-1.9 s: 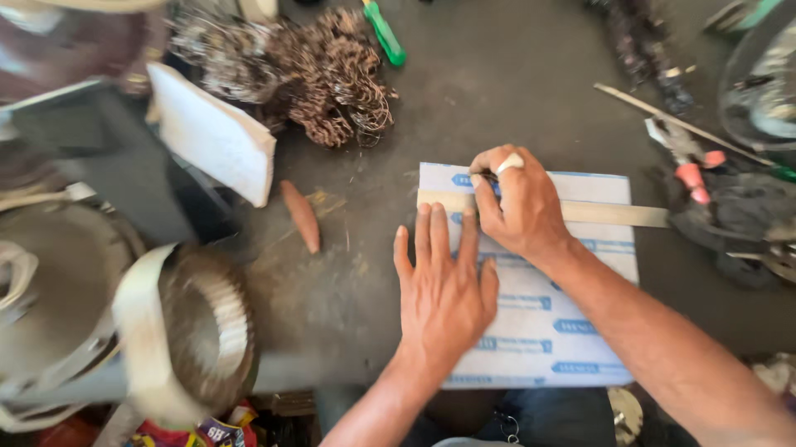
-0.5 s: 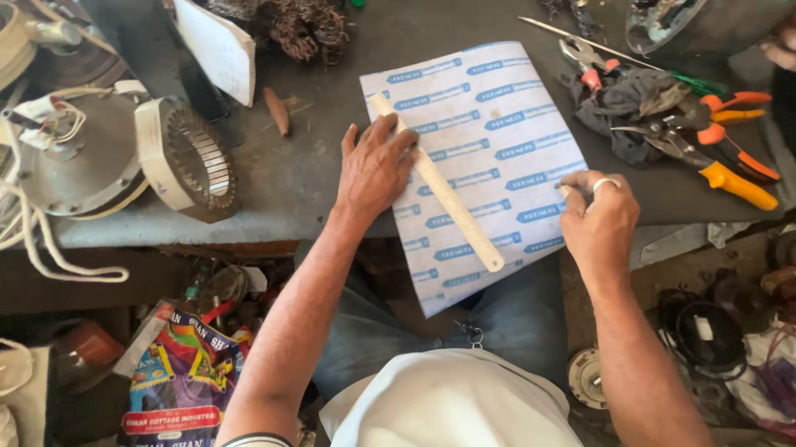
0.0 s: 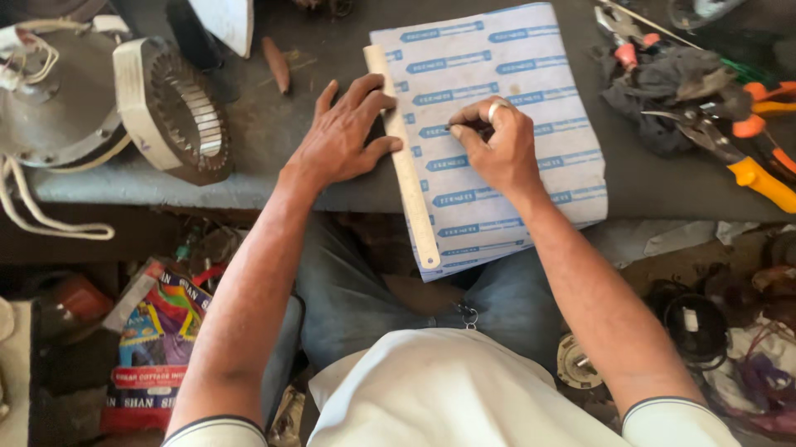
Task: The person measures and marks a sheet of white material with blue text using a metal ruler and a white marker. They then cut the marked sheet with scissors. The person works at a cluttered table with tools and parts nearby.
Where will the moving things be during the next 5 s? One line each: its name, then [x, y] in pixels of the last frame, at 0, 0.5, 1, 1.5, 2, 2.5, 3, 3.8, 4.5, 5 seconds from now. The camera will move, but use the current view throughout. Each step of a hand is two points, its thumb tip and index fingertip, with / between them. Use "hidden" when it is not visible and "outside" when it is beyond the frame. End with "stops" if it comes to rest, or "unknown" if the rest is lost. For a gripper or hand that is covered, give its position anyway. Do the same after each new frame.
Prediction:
white sheet with blue text: [488, 139] [488, 139] [488, 139] [488, 139] [488, 139] [488, 139] [488, 139] [488, 139] [488, 139] [487, 184]
metal ruler: [403, 158] [405, 136] [407, 138] [406, 138] [405, 134] [405, 133] [407, 136] [414, 137] [402, 109] [334, 95]
small metal marking tool: [465, 127] [435, 114] [434, 120] [433, 122] [430, 122] [433, 121] [428, 120] [413, 68] [492, 192] hidden
left hand: [399, 151]/[389, 102] [412, 157]/[392, 72] [413, 157]/[393, 71] [410, 148]/[383, 67] [410, 149]/[382, 63] [410, 159]/[384, 65] [409, 154]/[382, 64] [405, 144]/[376, 56] [399, 120]/[395, 67] [379, 179]/[362, 138]
right hand: [458, 130]/[459, 124] [425, 115]/[426, 110] [423, 124]/[420, 119] [426, 129]/[421, 122] [424, 128]/[417, 121] [425, 125]/[423, 120] [424, 127]/[417, 120] [401, 60]/[401, 56] [472, 187]/[473, 181] [475, 128]/[492, 93]

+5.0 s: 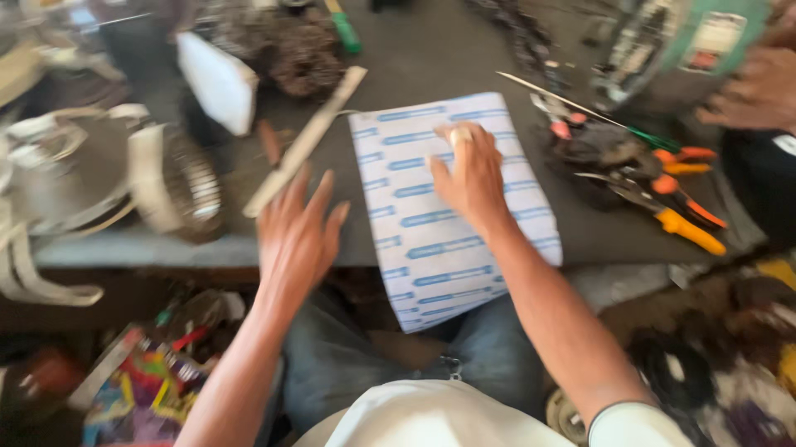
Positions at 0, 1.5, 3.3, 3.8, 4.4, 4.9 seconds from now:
white sheet with blue text: [450, 209] [513, 104] [568, 28] [566, 87] [564, 145] [470, 150]
left hand: [347, 210]/[329, 175] outside outside unknown
right hand: [430, 159]/[440, 128] [550, 243]/[546, 218] outside [565, 192]/[593, 158] [556, 189]/[571, 159] [579, 225]/[544, 202]

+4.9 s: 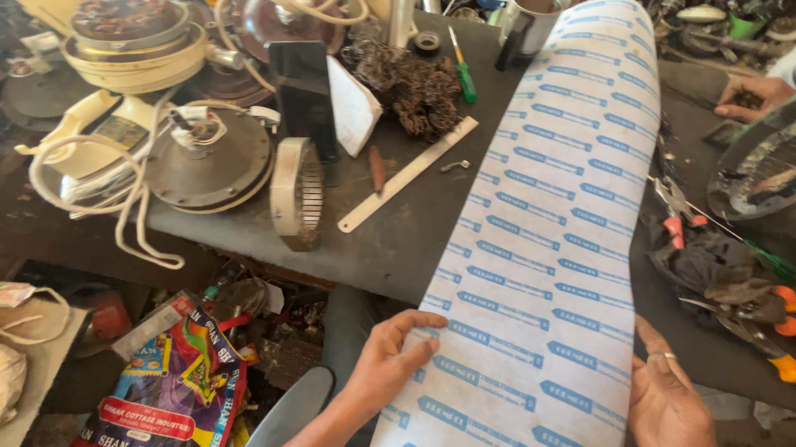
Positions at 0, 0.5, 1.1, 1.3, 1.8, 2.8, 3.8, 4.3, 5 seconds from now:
white sheet with blue text: [553, 236] [543, 224] [564, 213] [579, 199] [588, 179] [556, 231] [559, 233] [549, 245] [560, 259]
steel mug with black handle: [532, 22] [532, 22] [532, 22] [532, 22] [539, 22] [517, 60] [517, 60] [517, 60] hidden
left hand: [433, 345]/[440, 328] [489, 309]/[489, 287] [474, 288]/[463, 257] [515, 120]/[510, 104] [509, 53]/[495, 39] [493, 260]/[503, 234] [445, 334]/[494, 317] [451, 330]/[473, 310] [468, 341]/[490, 311]
right hand: [659, 355]/[621, 316] [646, 341]/[667, 322] [605, 331]/[623, 315] [615, 328]/[625, 315] [618, 322]/[627, 305] [563, 311]/[615, 294] [576, 381]/[607, 359] [555, 382]/[562, 370] [716, 381]/[732, 353]

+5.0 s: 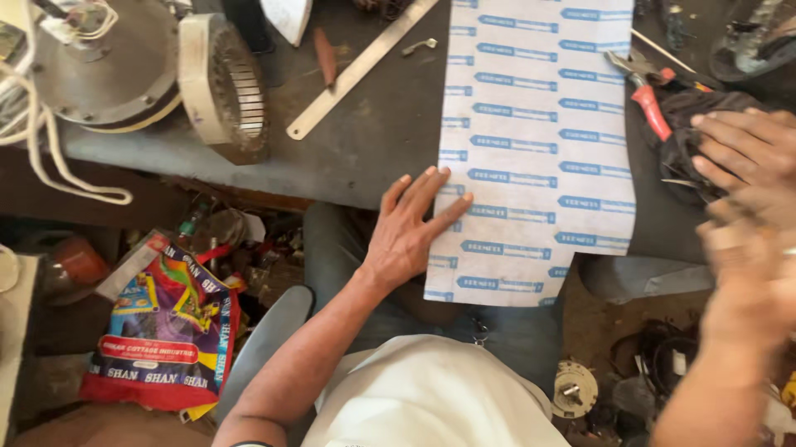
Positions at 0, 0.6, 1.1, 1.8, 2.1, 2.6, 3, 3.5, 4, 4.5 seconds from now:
white sheet with blue text: [535, 124] [508, 96] [509, 97] [513, 131] [507, 141] [489, 162] [510, 179] [509, 207] [506, 225] [507, 216]
all-metal scissors: hidden hidden hidden hidden hidden [551, 208] [544, 234] [488, 435] outside [399, 410]
left hand: [442, 234]/[462, 196] [434, 211]/[445, 200] [435, 213]/[439, 200] [430, 208]/[441, 196] [425, 215]/[441, 198] [392, 254]/[393, 226] [422, 253]/[420, 240] [430, 279]/[429, 257] stops
right hand: [702, 224]/[720, 193] [694, 144]/[683, 134] [705, 148]/[691, 137] [739, 206]/[745, 167] [736, 150]/[749, 132] [562, 148]/[573, 131] [551, 220]/[575, 212] [520, 387]/[522, 374] [443, 416]/[452, 410] [421, 370]/[429, 372]

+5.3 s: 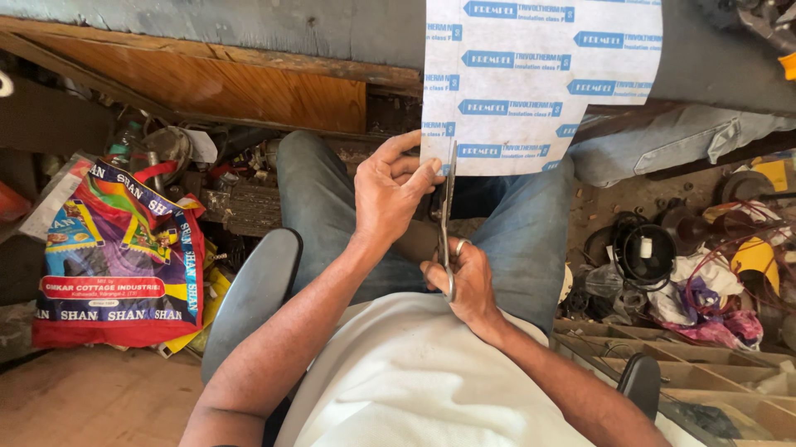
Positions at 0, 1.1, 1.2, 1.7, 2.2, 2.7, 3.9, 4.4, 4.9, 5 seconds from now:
white sheet with blue text: [535, 62] [552, 7] [547, 9] outside outside [565, 54] [554, 61] [549, 56] [552, 37] [550, 35]
all-metal scissors: [446, 228] [685, 130] [761, 6] outside stops
green-handled scissors: hidden hidden hidden hidden hidden [544, 270] [456, 234] [454, 236] [456, 226] [455, 212]
left hand: [435, 163]/[427, 134] [436, 153]/[427, 131] [436, 154]/[426, 133] [430, 169]/[420, 155] [440, 168]/[433, 154] [455, 162]/[447, 144] [450, 159]/[441, 138] [448, 160]/[439, 139] [449, 139]/[436, 109] [448, 140]/[435, 109]
right hand: [425, 266]/[433, 268] [591, 191]/[622, 194] [637, 124]/[690, 125] outside outside [548, 327]/[528, 286] [434, 262]/[439, 263] [436, 257]/[439, 262] [430, 249]/[437, 253] [433, 238]/[439, 244]

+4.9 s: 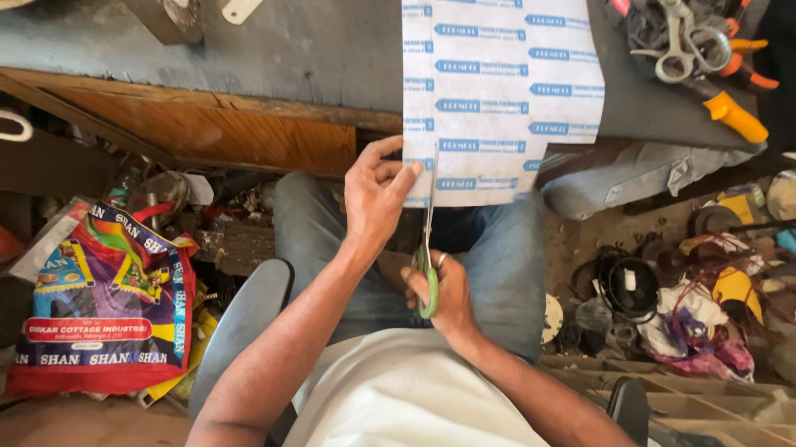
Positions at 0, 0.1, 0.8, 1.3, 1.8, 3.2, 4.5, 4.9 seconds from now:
white sheet with blue text: [498, 81] [495, 80] [498, 75] [489, 93] [489, 112] [491, 113] [493, 110] [493, 104]
green-handled scissors: [427, 248] [425, 235] [428, 234] [429, 255] [432, 278] [435, 286] [436, 290] [437, 295]
left hand: [415, 168]/[403, 142] [415, 168]/[403, 142] [414, 163]/[400, 138] [407, 188]/[395, 164] [411, 184]/[396, 155] [411, 221]/[401, 194] [411, 228]/[402, 206] [412, 181]/[392, 154]
right hand: [403, 271]/[410, 274] [406, 260]/[412, 266] [407, 253]/[412, 262] [408, 271]/[413, 275] [407, 287]/[409, 288] [412, 297]/[411, 297] stops

